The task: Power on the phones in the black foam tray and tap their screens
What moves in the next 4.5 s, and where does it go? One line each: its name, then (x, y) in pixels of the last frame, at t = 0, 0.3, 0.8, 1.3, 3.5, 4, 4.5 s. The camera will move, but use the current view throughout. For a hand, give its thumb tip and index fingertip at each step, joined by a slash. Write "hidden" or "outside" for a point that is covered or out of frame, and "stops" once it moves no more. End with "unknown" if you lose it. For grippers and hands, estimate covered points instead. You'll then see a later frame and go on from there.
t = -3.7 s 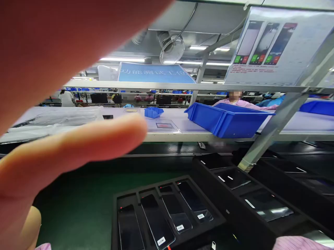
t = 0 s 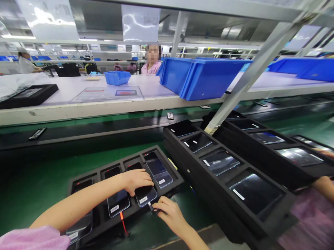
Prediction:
black USB charging cable: hidden hidden (182, 192) (185, 186) hidden hidden (176, 205)
left hand: (133, 197)/(154, 187) (134, 197)/(153, 186) (139, 195)/(155, 185) (155, 178)/(172, 173) unknown
right hand: (161, 209)/(154, 210) (158, 206)/(153, 206) (177, 189)/(170, 191) (186, 187)/(182, 190) (157, 173)/(170, 161) (155, 182)/(170, 170) (157, 181)/(169, 171)

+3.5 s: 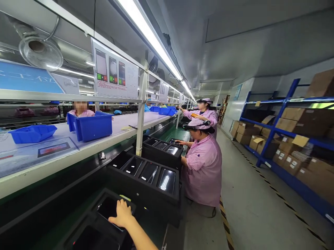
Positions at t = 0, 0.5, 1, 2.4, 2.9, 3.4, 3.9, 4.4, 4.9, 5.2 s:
right hand: (109, 224)/(118, 201) (109, 238)/(121, 210) (111, 236)/(120, 213) outside/(93, 236) outside/(97, 232) outside (125, 217)/(124, 217) outside outside outside

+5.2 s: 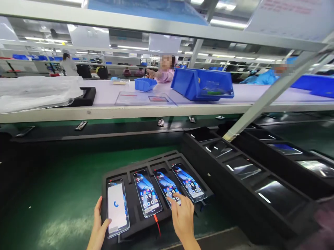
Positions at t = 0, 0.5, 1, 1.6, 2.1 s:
left hand: (107, 215)/(101, 198) (109, 213)/(100, 197) (109, 213)/(101, 198) (108, 213)/(102, 198) (121, 234)/(124, 219)
right hand: (174, 203)/(167, 198) (198, 201)/(192, 194) (193, 202)/(188, 195) (178, 207)/(171, 201) (161, 207)/(155, 202)

